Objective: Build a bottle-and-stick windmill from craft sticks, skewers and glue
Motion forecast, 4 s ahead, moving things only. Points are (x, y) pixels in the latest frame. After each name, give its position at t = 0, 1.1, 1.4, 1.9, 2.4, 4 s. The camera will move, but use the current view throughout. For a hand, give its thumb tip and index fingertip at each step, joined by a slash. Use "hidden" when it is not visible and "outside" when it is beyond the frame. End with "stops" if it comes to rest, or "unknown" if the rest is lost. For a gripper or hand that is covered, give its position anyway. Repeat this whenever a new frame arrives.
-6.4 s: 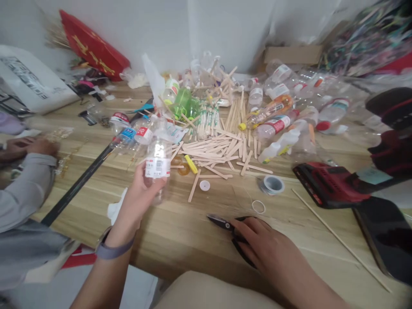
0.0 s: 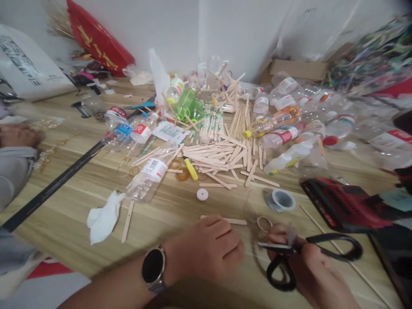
black scissors: (297, 249) (287, 251) (286, 246) (265, 226) (251, 226) (237, 219)
flat wooden craft stick: (225, 221) (225, 221) (225, 220) (232, 228) stops
left hand: (240, 251)/(239, 250) (220, 219)/(216, 217) (214, 220)/(213, 221) (218, 227)/(219, 229) (219, 227)/(217, 230) (193, 203)/(199, 217)
right hand: (303, 242)/(272, 242) (285, 239)/(273, 246) (282, 237)/(277, 246) (256, 229)/(264, 237) (249, 227)/(252, 224) (247, 224)/(248, 230)

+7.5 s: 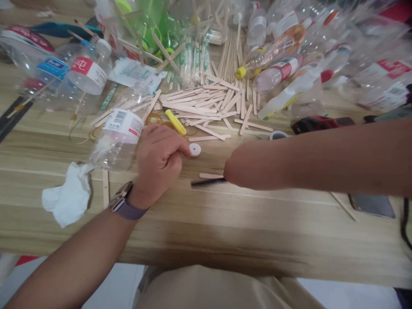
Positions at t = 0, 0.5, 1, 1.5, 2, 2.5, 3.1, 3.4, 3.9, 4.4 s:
black scissors: hidden (247, 181) (251, 183) (255, 185) (254, 187) (251, 176) (245, 186) (258, 179) (259, 195) (258, 196)
flat wooden craft stick: (218, 176) (218, 176) (218, 176) (218, 176) (247, 167) (245, 159) (240, 161) (250, 162) (257, 163) (256, 163)
left hand: (174, 147)/(190, 160) (174, 148)/(190, 161) (173, 148)/(189, 160) (220, 154)/(219, 169) (250, 183)/(249, 194) (233, 178)/(232, 180) (230, 178)/(229, 182) (240, 180)/(235, 184) (246, 184)/(245, 180) (247, 183)/(244, 184)

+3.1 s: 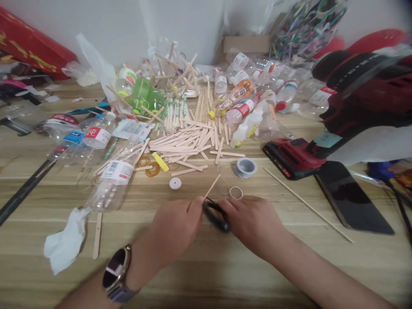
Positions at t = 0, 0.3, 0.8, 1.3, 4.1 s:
black scissors: (220, 214) (226, 205) (223, 222) (225, 222) (233, 219)
flat wooden craft stick: (209, 191) (212, 192) (212, 193) (211, 193) (204, 198)
left hand: (199, 208)/(203, 211) (201, 209)/(204, 213) (200, 213)/(205, 209) (199, 212)/(205, 212) (197, 215)/(200, 221)
right hand: (222, 209)/(222, 220) (217, 208)/(221, 226) (220, 209)/(222, 221) (218, 211)/(217, 222) (210, 208)/(221, 231)

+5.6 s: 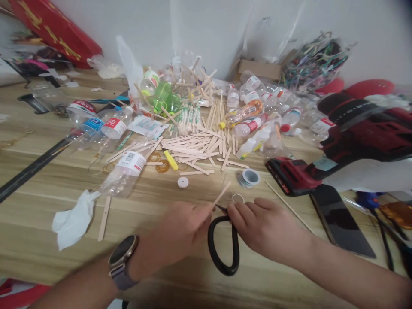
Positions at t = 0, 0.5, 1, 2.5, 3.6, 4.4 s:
black scissors: (229, 225) (227, 222) (228, 220) (238, 218) (245, 239) (233, 213)
flat wooden craft stick: (218, 197) (218, 197) (217, 196) (218, 191) (229, 209) (215, 193)
right hand: (232, 214)/(231, 223) (230, 212)/(228, 220) (227, 217)/(227, 230) (220, 209)/(224, 228) (226, 220)/(221, 223) (219, 211)/(218, 226)

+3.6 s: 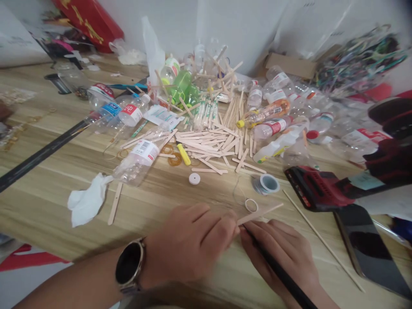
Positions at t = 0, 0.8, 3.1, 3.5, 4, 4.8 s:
black scissors: (265, 253) (250, 221) (229, 216) (229, 218) (231, 213) (257, 246)
flat wooden craft stick: (251, 217) (232, 196) (222, 194) (221, 194) (230, 198) (255, 210)
left hand: (234, 230)/(235, 221) (224, 214)/(225, 211) (218, 208)/(214, 219) (218, 207)/(216, 220) unknown
right hand: (243, 227)/(236, 230) (236, 217)/(231, 231) (228, 207)/(231, 221) (236, 206)/(233, 216) (233, 204)/(231, 214) (242, 224)/(231, 260)

